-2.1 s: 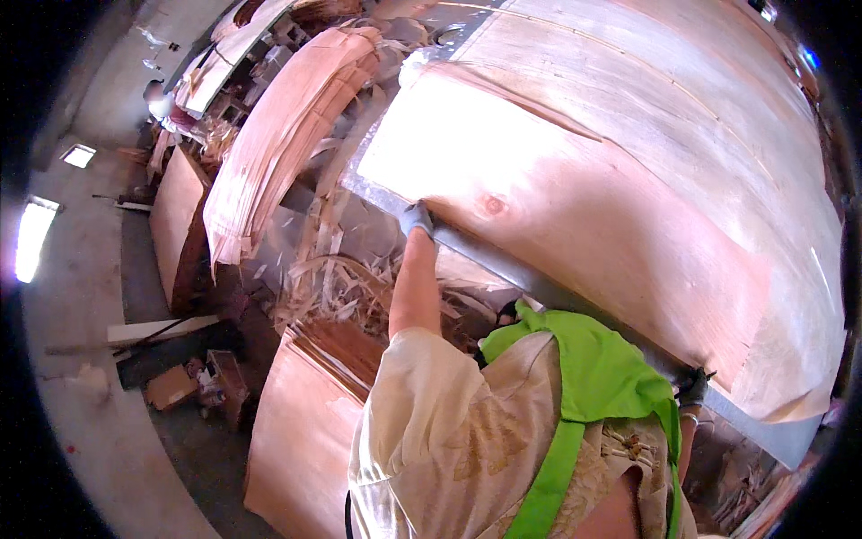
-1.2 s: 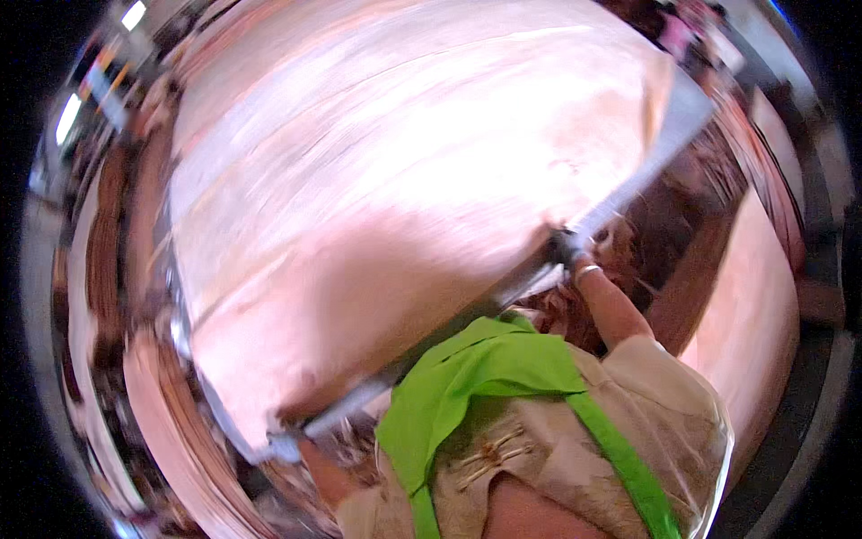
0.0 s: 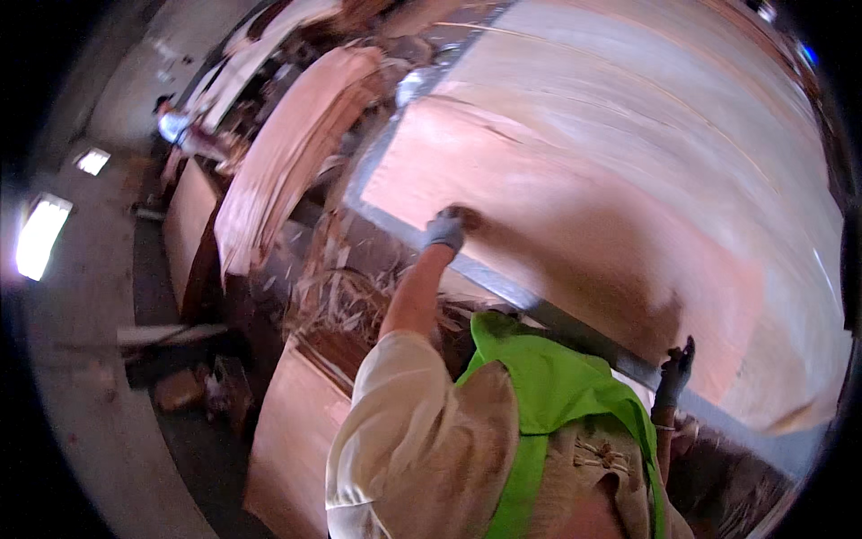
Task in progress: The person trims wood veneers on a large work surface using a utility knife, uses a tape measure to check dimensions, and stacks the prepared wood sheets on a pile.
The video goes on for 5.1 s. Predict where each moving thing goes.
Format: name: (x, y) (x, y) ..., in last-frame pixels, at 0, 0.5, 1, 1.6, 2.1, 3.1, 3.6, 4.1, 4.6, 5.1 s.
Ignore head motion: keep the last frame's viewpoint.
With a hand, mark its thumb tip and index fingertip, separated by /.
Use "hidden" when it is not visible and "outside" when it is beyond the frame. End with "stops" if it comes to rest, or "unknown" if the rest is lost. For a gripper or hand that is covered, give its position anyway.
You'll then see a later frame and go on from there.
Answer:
dark utility knife: (688, 349) (628, 288) (525, 211) (403, 157) (465, 171) (581, 200) (691, 262) (732, 323) (734, 399) (661, 374)
pink veneer sheet with a knot: (566, 229) (568, 226) (581, 217) (579, 270) stops
left hand: (459, 225)/(459, 219) (433, 213)/(435, 202) (417, 189)/(420, 181) (407, 178)/(404, 165) (402, 176)/(401, 165) (484, 189)/(484, 164) (569, 210)/(572, 181) (643, 249)/(652, 222) (645, 249)/(652, 222) (655, 305)/(667, 275)
right hand: (676, 353)/(687, 340) (621, 293)/(628, 281) (527, 223)/(523, 204) (410, 160)/(416, 158) (474, 176)/(481, 176) (590, 210)/(592, 209) (691, 259)/(693, 259) (734, 322)/(738, 316) (732, 401)/(732, 398) (668, 381)/(671, 380)

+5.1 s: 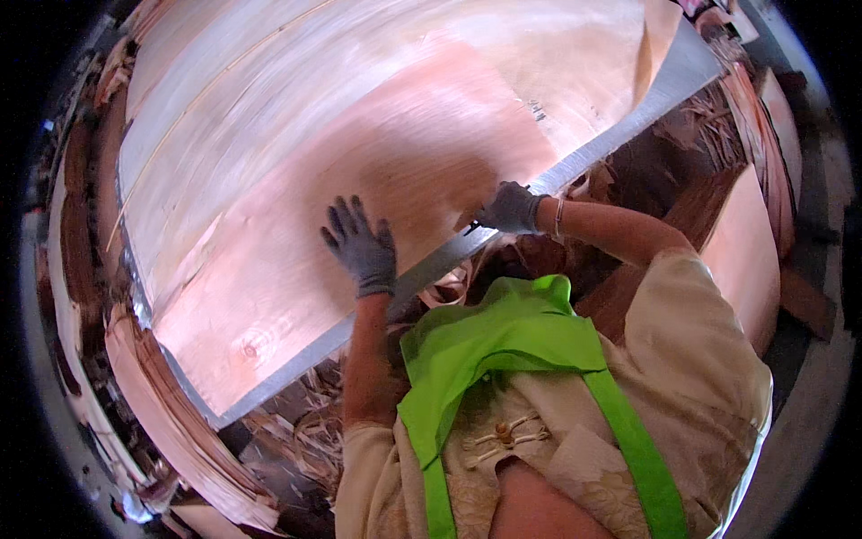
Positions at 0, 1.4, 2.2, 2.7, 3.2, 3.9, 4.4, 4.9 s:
dark utility knife: (474, 225) (549, 157) (469, 158) (466, 163) (456, 153) (449, 151) (423, 129) (93, 78)
long curved pink veneer offcut: hidden hidden hidden (299, 192) (299, 160) outside (282, 2) (282, 2)
left hand: (380, 216)/(351, 192) (430, 205)/(403, 183) (365, 196)/(347, 180) (282, 185)/(268, 174) (267, 177)/(265, 175) (261, 16)/outside (213, 193)/(198, 175) (160, 313)/(145, 302)
right hand: (488, 220)/(489, 214) (572, 154)/(565, 152) (453, 169)/(454, 158) (448, 171)/(452, 150) (443, 172)/(449, 166) (443, 173)/(447, 169) (413, 144)/(412, 148) (88, 105)/(97, 85)

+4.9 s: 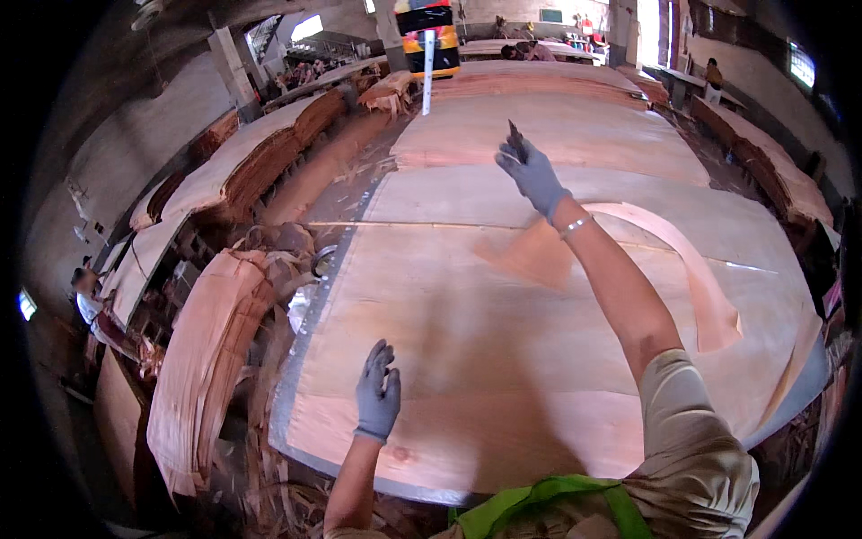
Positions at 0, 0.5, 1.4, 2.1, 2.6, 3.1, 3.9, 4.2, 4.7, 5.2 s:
dark utility knife: (516, 140) (439, 102) (470, 282) (416, 499) (352, 460) (337, 401) (415, 409) (412, 417) (397, 431) (379, 319)
strip of white tape: (428, 71) (424, 56) (393, 207) (361, 490) (318, 448) (314, 403) (378, 401) (386, 418) (368, 362) (355, 313)
left hand: (394, 373)/(391, 351) (329, 356)/(331, 340) (393, 70)/(410, 76) (376, 477)/(380, 468) (322, 431)/(326, 425) (316, 411)/(328, 401) (365, 407)/(379, 395) (387, 416)/(396, 408) (386, 404)/(394, 398) (347, 319)/(352, 312)
right hand: (499, 156)/(507, 146) (423, 82)/(428, 85) (448, 275)/(438, 282) (400, 487)/(401, 482) (338, 461)/(340, 468) (328, 406)/(338, 397) (395, 408)/(410, 400) (393, 421)/(412, 406) (383, 432)/(385, 437) (365, 326)/(368, 333)

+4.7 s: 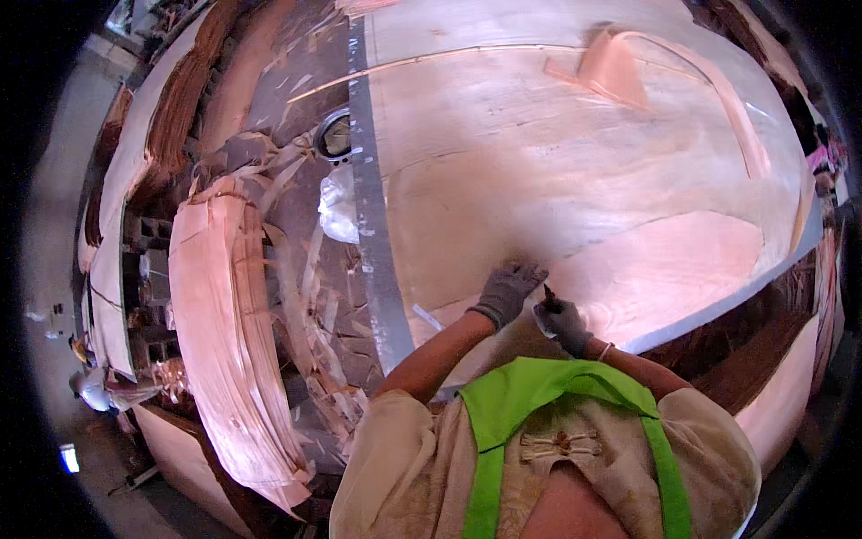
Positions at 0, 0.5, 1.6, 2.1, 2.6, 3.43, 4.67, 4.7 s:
dark utility knife: (551, 299) (473, 170) (525, 127) (520, 166) (573, 110) (663, 244) (657, 240) (656, 239)
long curved pink veneer offcut: (640, 47) (640, 47) (640, 47) (640, 47) (640, 47) (640, 47) (743, 76) (751, 79)
strip of white tape: (500, 230) (448, 175) (501, 126) (507, 155) (554, 110) stops
left hand: (527, 274)/(532, 262) (413, 188)/(415, 177) (480, 149)/(491, 130) (498, 153)/(509, 141) (546, 127)/(556, 105) (565, 117)/(567, 107) (726, 27)/(717, 4) (734, 24)/outside
right hand: (536, 307)/(538, 313) (456, 185)/(463, 194) (509, 137)/(516, 146) (503, 160)/(506, 168) (561, 111)/(562, 108) (666, 240)/(672, 232) stops

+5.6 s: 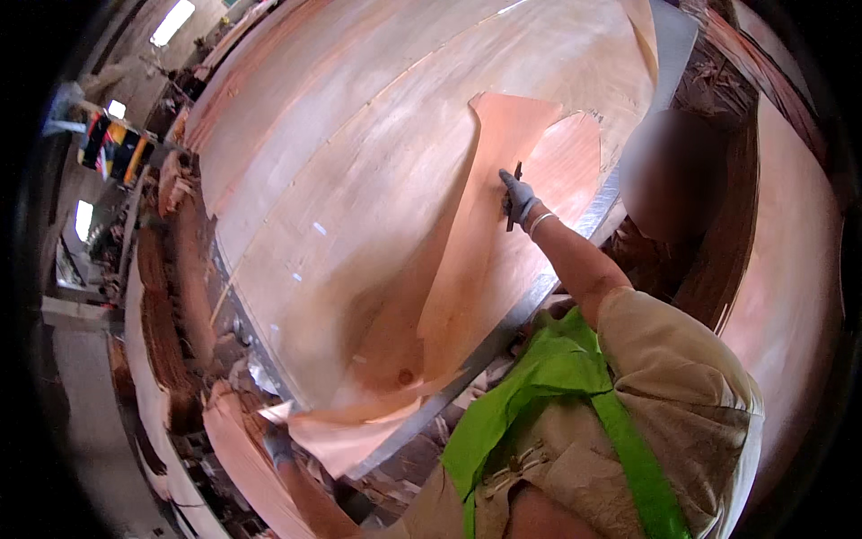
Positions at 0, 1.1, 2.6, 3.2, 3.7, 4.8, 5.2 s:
dark utility knife: (515, 193) (548, 105) (641, 139) (605, 83) (614, 97) (545, 147) (586, 97)
long curved pink veneer offcut: (451, 296) (490, 195) (554, 199) (558, 192) stops
left hand: (284, 417)/(272, 411) (400, 324)/(409, 322) (477, 275)/(473, 283) (574, 174)/(558, 163) (576, 162)/(560, 154) (560, 160)/(546, 149) (560, 161)/(548, 149)
right hand: (509, 169)/(508, 184) (532, 106)/(537, 113) (640, 146)/(637, 146) (609, 89)/(608, 90) (626, 96)/(624, 98) (558, 139)/(556, 138) (593, 95)/(586, 98)

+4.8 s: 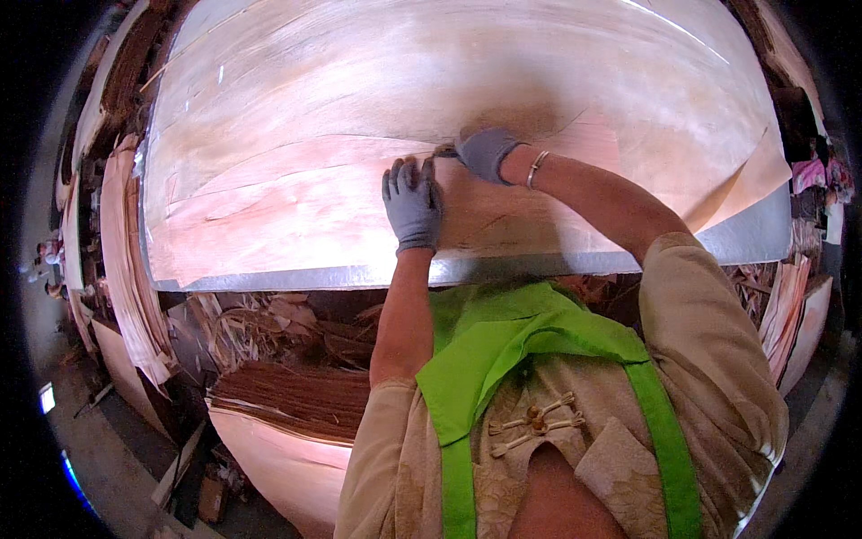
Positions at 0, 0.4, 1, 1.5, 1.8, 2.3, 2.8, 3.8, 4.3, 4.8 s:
dark utility knife: (446, 152) (553, 154) (623, 198) (441, 155) (445, 167) (493, 196) (580, 194) (591, 134) (618, 192) (574, 151)
small pink veneer scrap: hidden hidden hidden hidden hidden hidden (586, 144) (596, 141) (582, 297) hidden
left hand: (434, 182)/(428, 159) (434, 184)/(432, 161) (439, 176)/(433, 156) (440, 176)/(424, 149) (442, 175)/(422, 147) (470, 193)/(468, 165) (466, 201)/(471, 169) (469, 192)/(470, 166) stops
right hand: (468, 158)/(472, 153) (561, 161)/(556, 153) (619, 214)/(617, 193) (448, 170)/(450, 164) (455, 176)/(456, 170) (509, 209)/(511, 201) (590, 187)/(599, 184) (608, 143)/(607, 135) (610, 222)/(609, 197) (578, 166)/(586, 165)

